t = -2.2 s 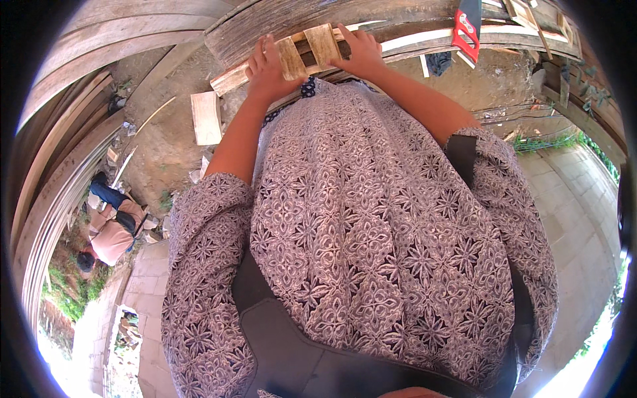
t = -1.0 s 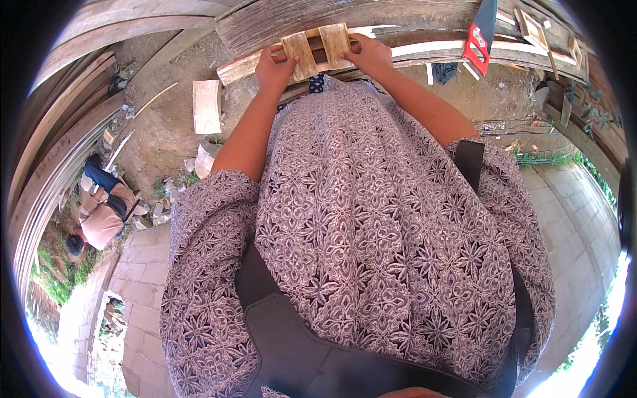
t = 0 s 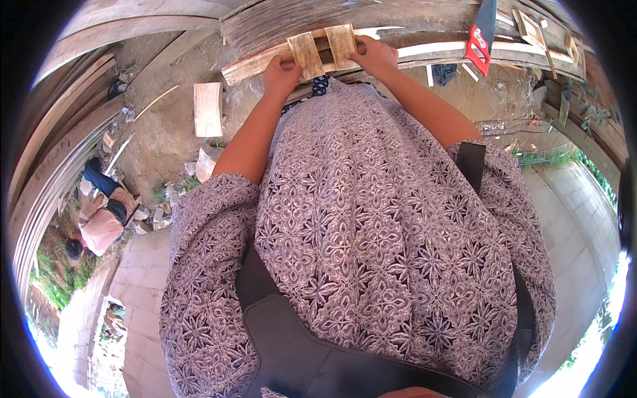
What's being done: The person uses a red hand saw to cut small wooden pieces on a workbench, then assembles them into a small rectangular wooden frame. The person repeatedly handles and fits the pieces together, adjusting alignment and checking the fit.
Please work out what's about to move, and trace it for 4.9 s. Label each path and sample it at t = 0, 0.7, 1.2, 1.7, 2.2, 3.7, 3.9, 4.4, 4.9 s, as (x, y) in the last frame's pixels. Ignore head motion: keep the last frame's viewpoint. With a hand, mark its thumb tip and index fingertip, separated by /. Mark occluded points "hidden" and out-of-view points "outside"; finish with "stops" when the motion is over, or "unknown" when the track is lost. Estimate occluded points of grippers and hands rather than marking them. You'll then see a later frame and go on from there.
wide short wooden slat: (306, 56) (368, 48) (365, 47) (360, 41) stops
wide short wooden slat: (342, 47) (381, 46) (372, 45) (429, 32) stops
long thin wooden stick: hidden outside outside outside outside outside (411, 13) (382, 8) (377, 22)
left hand: (305, 64)/(293, 61) (324, 65)/(311, 68) (320, 68)/(303, 70) (285, 101)/(276, 99) (283, 107)/(275, 101) (282, 88)/(279, 83) (331, 36)/(333, 32) (358, 29)/(368, 22) (360, 38)/(369, 34)
right hand: (347, 56)/(355, 39) (370, 59)/(375, 45) (360, 60)/(369, 44) outside outside (434, 14)/(427, 8) (407, 50)/(403, 35) (374, 75)/(371, 62) (376, 75)/(373, 71)

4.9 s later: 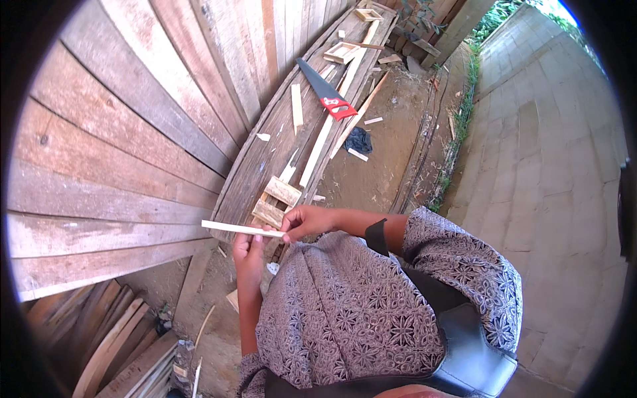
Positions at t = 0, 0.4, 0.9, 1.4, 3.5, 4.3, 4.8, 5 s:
wide short wooden slat: (268, 213) (268, 213) (268, 213) (268, 213) (268, 213) (241, 260) (251, 257) (247, 255)
long thin wooden stick: (244, 230) (247, 204) (262, 192) (258, 185) (303, 148) stops
narrow short wooden strip: hidden hidden hidden hidden (373, 60) (280, 219) (277, 220) (275, 218)
left hand: (256, 234)/(258, 227) (261, 216)/(262, 208) (277, 200)/(269, 194) (272, 199)/(265, 187) (270, 356)/(270, 353) (293, 247)/(255, 218) stops
right hand: (285, 242)/(284, 240) (287, 229)/(285, 233) (297, 210)/(288, 223) (294, 210)/(289, 217) (369, 73)/(382, 70) (301, 228)/(296, 216) (296, 233)/(290, 220) (295, 231)/(288, 217)

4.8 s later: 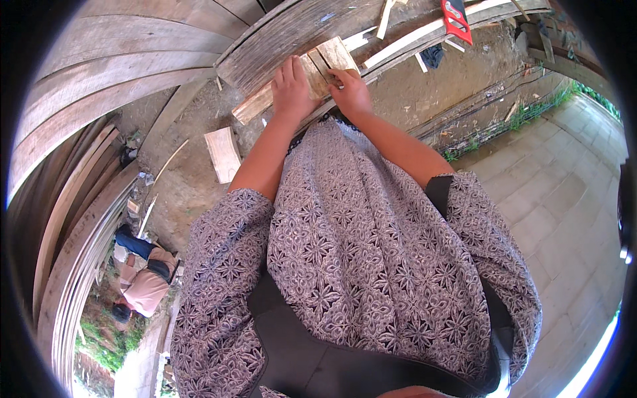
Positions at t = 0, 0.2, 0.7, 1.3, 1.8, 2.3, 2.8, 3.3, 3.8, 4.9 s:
wide short wooden slat: (312, 78) (310, 75) (304, 70) (242, 108) stops
narrow short wooden strip: (321, 65) (319, 62) (315, 58) (343, 38) outside outside outside outside outside hidden
red-handled hand saw: (455, 15) (455, 15) (455, 15) (455, 15) (455, 15) (455, 15) (455, 15) (455, 15) (455, 15) (436, 7)
left hand: (320, 99)/(295, 57) (317, 97)/(294, 55) (314, 93)/(290, 52) (318, 91)/(298, 46) (285, 121)/(255, 75) (266, 132)/(235, 87) (255, 140)/(226, 90) (253, 139)/(226, 91) (250, 137)/(225, 90) (246, 146)/(219, 98)
right hand: (331, 87)/(331, 72) (331, 84)/(329, 68) (326, 80)/(324, 66) (342, 59)/(346, 55) (459, 3)/(466, 4) outside outside outside outside outside

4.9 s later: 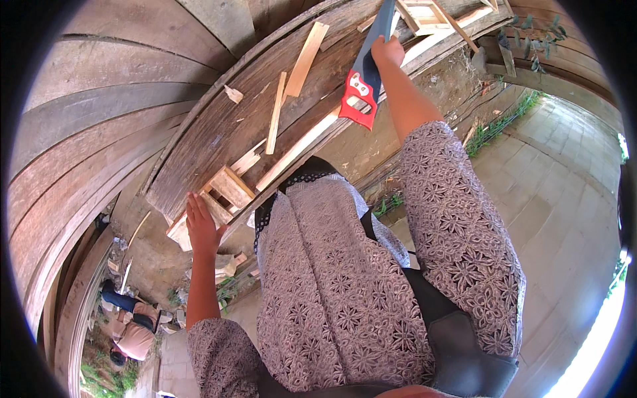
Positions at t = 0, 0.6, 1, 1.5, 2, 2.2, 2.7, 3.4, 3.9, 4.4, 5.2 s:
narrow short wooden strip: hidden hidden hidden (381, 41) (377, 66) (360, 131) (360, 223) (366, 177) (354, 189) (352, 180) (358, 191)
red-handled hand saw: (366, 68) (336, 63) stops
left hand: (226, 228)/(195, 194) (224, 227)/(197, 194) (225, 226)/(197, 196) (224, 226)/(194, 194) (219, 223)/(191, 191) (215, 217)/(188, 187) (210, 197)/(182, 178) (219, 190)/(185, 165) (210, 183)/(183, 159) (213, 181)/(188, 158) (189, 183)/(165, 162)
right hand: (378, 37)/(387, 39) (381, 36)/(387, 37) (380, 41)/(391, 41) (372, 43)/(390, 39) (364, 71)/(378, 67) (348, 135)/(355, 129) (355, 228)/(356, 225) (362, 184)/(359, 175) (346, 192)/(348, 186) (343, 184)/(344, 181) (351, 190)/(350, 188)

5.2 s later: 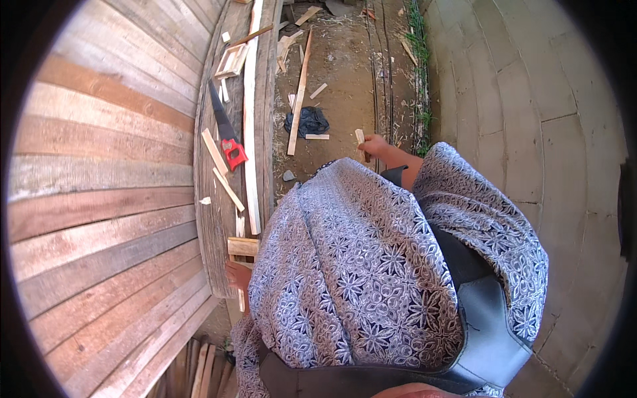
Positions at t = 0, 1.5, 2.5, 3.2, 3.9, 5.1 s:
wide short wooden slat: (242, 266) (222, 271) (232, 264) (230, 269) (231, 268) (236, 278)
wide short wooden slat: (243, 247) (227, 239) (236, 232) (240, 242) (240, 243) (235, 252)
narrow short wooden strip: (360, 140) (235, 239) (237, 242) (240, 249) (241, 252) (236, 267)
left hand: (259, 264)/(226, 262) (246, 257)/(219, 261) (245, 259)/(231, 258) (242, 267)/(230, 265) (241, 269)/(229, 269) (226, 271)/(219, 267)
right hand: (356, 147)/(358, 147) (240, 248)/(233, 234) (244, 248)/(235, 238) (243, 241)/(232, 230) (244, 239)/(232, 231) (251, 272)/(252, 269)

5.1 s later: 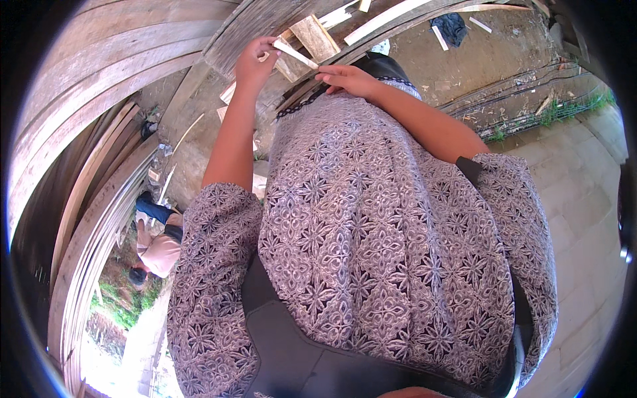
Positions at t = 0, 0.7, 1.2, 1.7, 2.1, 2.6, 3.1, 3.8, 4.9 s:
wide short wooden slat: (289, 67) (289, 67) (289, 67) (287, 62) (288, 61) (287, 64) (281, 80) (278, 63) (285, 67)
wide short wooden slat: (316, 38) (316, 38) (316, 38) (316, 38) (316, 38) (314, 41) (343, 38) (323, 33) (320, 45)
narrow short wooden strip: (296, 55) (299, 63) (306, 66) (297, 51) stops
left hand: (280, 51)/(275, 39) (285, 58)/(276, 49) (296, 60)/(285, 48) (298, 65)/(285, 50) (298, 66)/(287, 49) (285, 63)/(271, 37) (269, 76)/(263, 71) (285, 75)/(274, 75) (292, 75)/(269, 63)
right hand: (321, 78)/(316, 72) (326, 79)/(324, 75) (322, 83)/(320, 76) (310, 68)/(313, 63) (316, 64)/(320, 60) (313, 42)/(307, 15) (348, 21)/(347, 11) (336, 44)/(337, 35) (330, 58)/(328, 32)

